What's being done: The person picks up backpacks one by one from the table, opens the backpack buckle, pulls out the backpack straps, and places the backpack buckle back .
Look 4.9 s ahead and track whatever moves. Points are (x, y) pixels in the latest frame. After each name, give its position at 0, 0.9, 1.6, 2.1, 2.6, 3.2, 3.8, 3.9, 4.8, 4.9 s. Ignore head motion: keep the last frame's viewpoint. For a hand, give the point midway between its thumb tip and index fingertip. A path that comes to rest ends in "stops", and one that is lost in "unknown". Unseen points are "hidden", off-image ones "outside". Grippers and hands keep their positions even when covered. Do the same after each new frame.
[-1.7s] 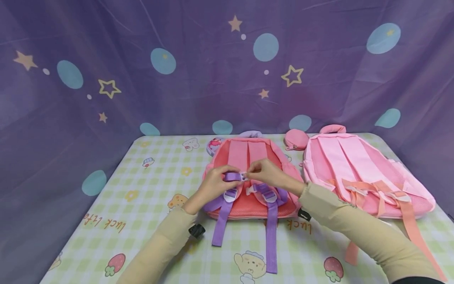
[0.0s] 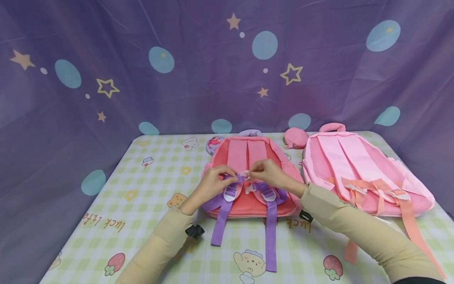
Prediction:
white plastic buckle: (243, 175) (244, 179) (245, 181) (246, 181) (246, 182) (247, 183) (248, 185) (248, 187) (251, 189) (251, 189)
thin purple chest strap: (238, 179) (241, 188) (241, 196) (242, 200) (247, 192) stops
left hand: (232, 179) (234, 190) (236, 197) (236, 197) (231, 182) (236, 182) (238, 181) (238, 180) stops
right hand: (242, 176) (243, 176) (242, 179) (243, 179) (244, 180) (245, 181) (246, 183) (246, 184) stops

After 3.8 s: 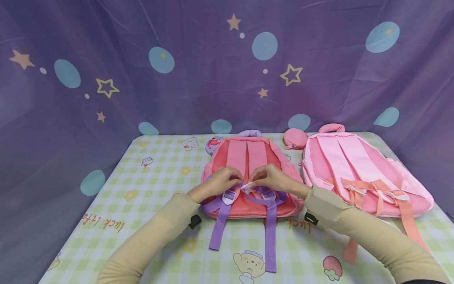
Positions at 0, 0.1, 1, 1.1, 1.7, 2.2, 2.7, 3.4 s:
white plastic buckle: (248, 185) (248, 187) (250, 189) (251, 189) (253, 193) (255, 196) (257, 199) hidden
right hand: (246, 183) (246, 184) (248, 186) (248, 187) (252, 190) (254, 193) (255, 195) unknown

